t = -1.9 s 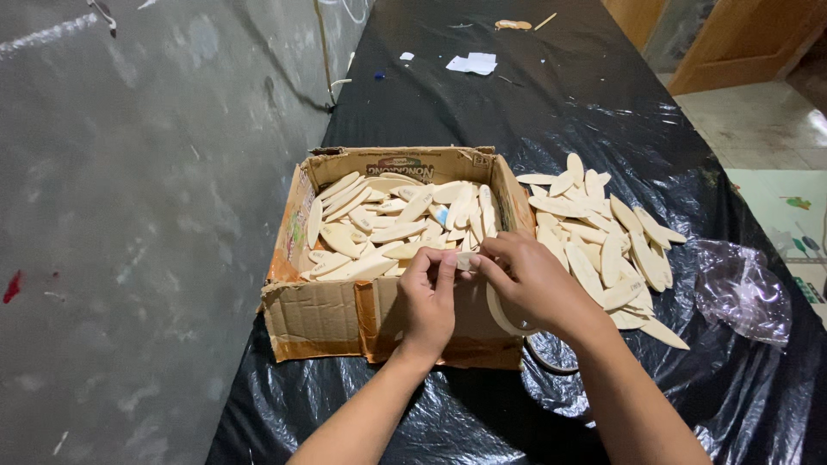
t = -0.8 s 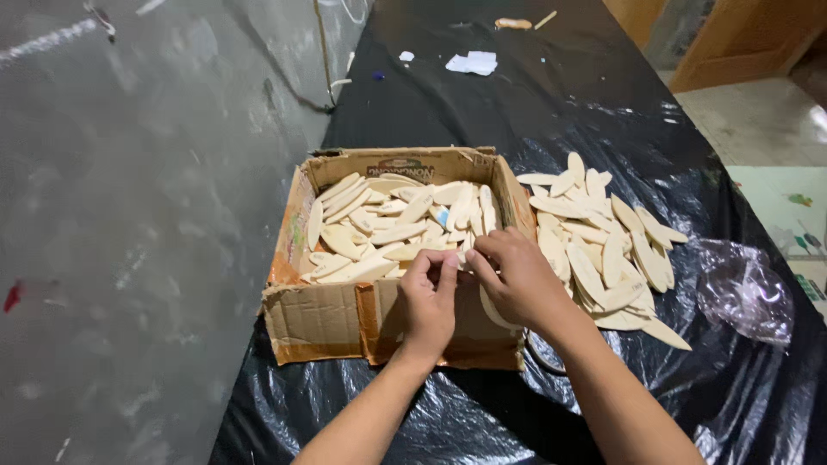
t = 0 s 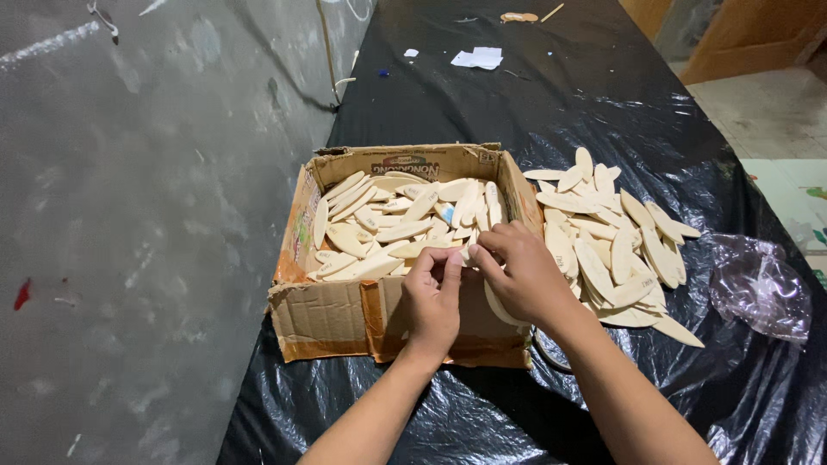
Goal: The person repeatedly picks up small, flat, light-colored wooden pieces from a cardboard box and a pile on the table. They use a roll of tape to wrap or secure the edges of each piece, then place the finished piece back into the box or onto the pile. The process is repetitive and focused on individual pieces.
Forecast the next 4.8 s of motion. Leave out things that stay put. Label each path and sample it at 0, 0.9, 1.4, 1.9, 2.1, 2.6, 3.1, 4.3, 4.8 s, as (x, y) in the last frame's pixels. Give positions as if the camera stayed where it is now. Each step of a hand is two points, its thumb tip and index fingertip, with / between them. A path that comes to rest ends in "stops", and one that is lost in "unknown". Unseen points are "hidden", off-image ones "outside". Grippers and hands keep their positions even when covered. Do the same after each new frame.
roll of pale tape: (513, 297) (533, 291) (523, 283) (519, 283) (519, 283) hidden hidden (537, 295) (534, 293)
left hand: (457, 249)/(463, 261) (469, 260)/(463, 264) (463, 259)/(457, 264) (461, 258)/(456, 264) (460, 259)/(455, 265) (461, 257)/(455, 262) (468, 255)/(460, 255) stops
right hand: (473, 248)/(484, 268) (496, 268)/(495, 258) (484, 250)/(495, 259) (480, 252)/(493, 258) (482, 252)/(493, 258) (476, 253)/(488, 241) (477, 257)/(484, 246) (498, 258)/(508, 262) (497, 253)/(510, 260)

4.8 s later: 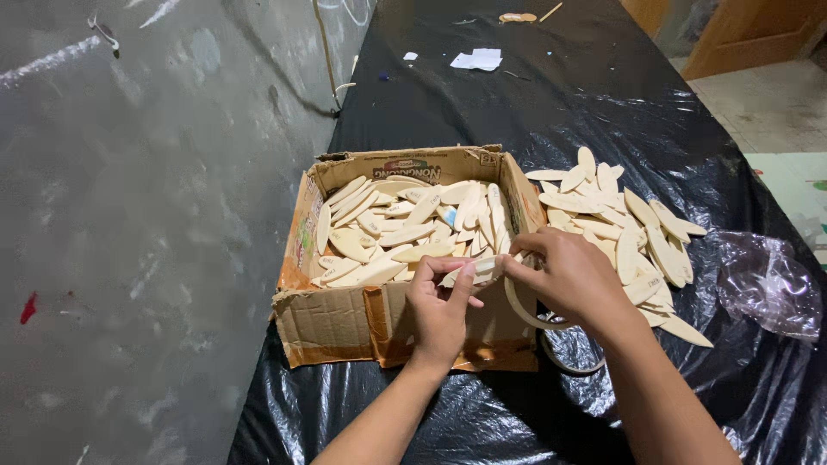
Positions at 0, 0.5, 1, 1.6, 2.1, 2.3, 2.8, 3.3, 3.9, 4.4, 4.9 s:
flat oval wooden piece: (474, 271) (487, 278) (484, 282) (493, 290) (491, 292) (491, 292) (492, 290) (485, 288) (484, 291) (484, 293) (485, 299)
roll of pale tape: (539, 296) (536, 297) (536, 306) (567, 302) (563, 302) (563, 302) (557, 303) (546, 305) (553, 302) stops
left hand: (472, 264)/(460, 269) (483, 272)/(491, 268) (484, 281)/(484, 276) (492, 285)/(495, 281) (488, 285)/(494, 282) (489, 286)/(494, 281) (489, 287)/(493, 281) (492, 284)/(487, 281) (495, 285)/(492, 287) (497, 286)/(492, 290) (504, 285)/(503, 305)
right hand: (501, 256)/(514, 263) (489, 281)/(503, 265) (485, 308)/(507, 262) (519, 283)/(515, 286) (515, 280)/(511, 286) (512, 280)/(511, 287) (506, 277)/(511, 278) (494, 299)/(505, 281) (512, 286)/(512, 287) (508, 284)/(507, 292) (508, 288)/(506, 299)

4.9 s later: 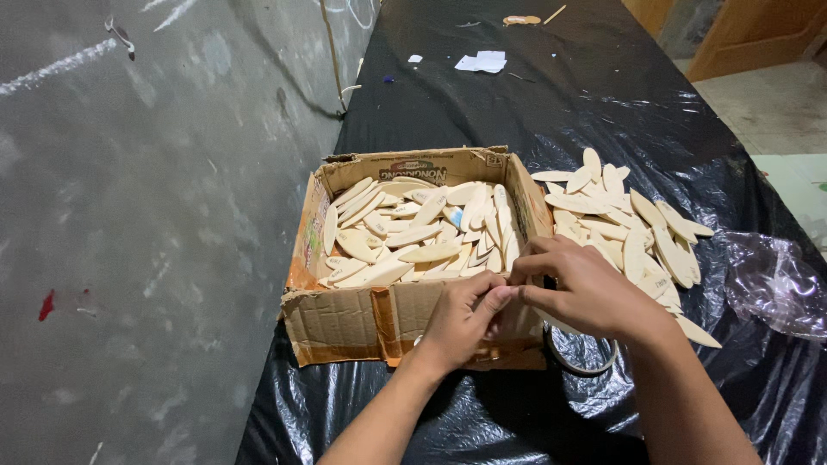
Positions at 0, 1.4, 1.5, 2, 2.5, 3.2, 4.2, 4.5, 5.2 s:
flat oval wooden piece: (492, 297) (491, 300) (489, 298) (468, 275) (466, 267) (468, 272) (452, 275) (452, 278) (462, 269)
roll of pale tape: (562, 305) (562, 304) (560, 304) (513, 288) (512, 287) (515, 279) (510, 275) (512, 301) (525, 301)
left hand: (511, 283)/(510, 303) (515, 295)/(505, 307) (510, 288)/(504, 304) (470, 264)/(471, 286) (470, 258)/(470, 282) (472, 271)/(484, 275) (480, 266)/(477, 259) (477, 268)/(478, 272) (464, 276)/(463, 271)
right hand: (516, 286)/(513, 297) (519, 299)/(512, 288) (518, 295)/(511, 291) (474, 277)/(482, 273) (478, 277)/(483, 275) (491, 277)/(496, 259) (485, 304)/(505, 185) (481, 306)/(480, 264) (488, 268)/(485, 274)

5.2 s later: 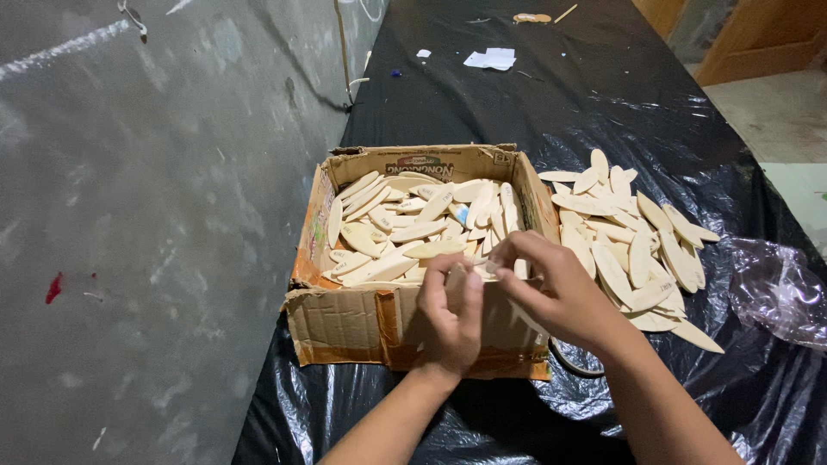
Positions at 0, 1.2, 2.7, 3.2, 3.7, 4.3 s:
roll of pale tape: (532, 301) (504, 317) (516, 323) (537, 321) (535, 317) (527, 313)
left hand: (473, 273)/(471, 268) (475, 268)/(470, 267) (453, 256)/(454, 272) (465, 261)/(466, 273) (468, 261)/(468, 278) (481, 263)/(469, 275)
right hand: (497, 266)/(493, 272) (481, 258)/(481, 268) (482, 292)/(507, 275) (496, 271)/(490, 266) stops

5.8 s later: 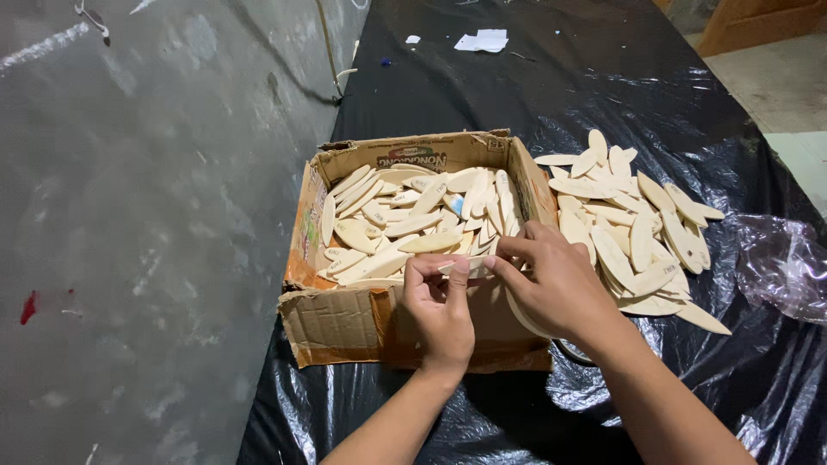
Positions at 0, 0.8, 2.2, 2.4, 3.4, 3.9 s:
roll of pale tape: (534, 306) hidden (539, 276) (537, 276) (531, 268) (531, 268)
right hand: (491, 259)/(502, 277) (493, 277)/(494, 276) (503, 259)/(506, 264) (502, 255)/(508, 262) stops

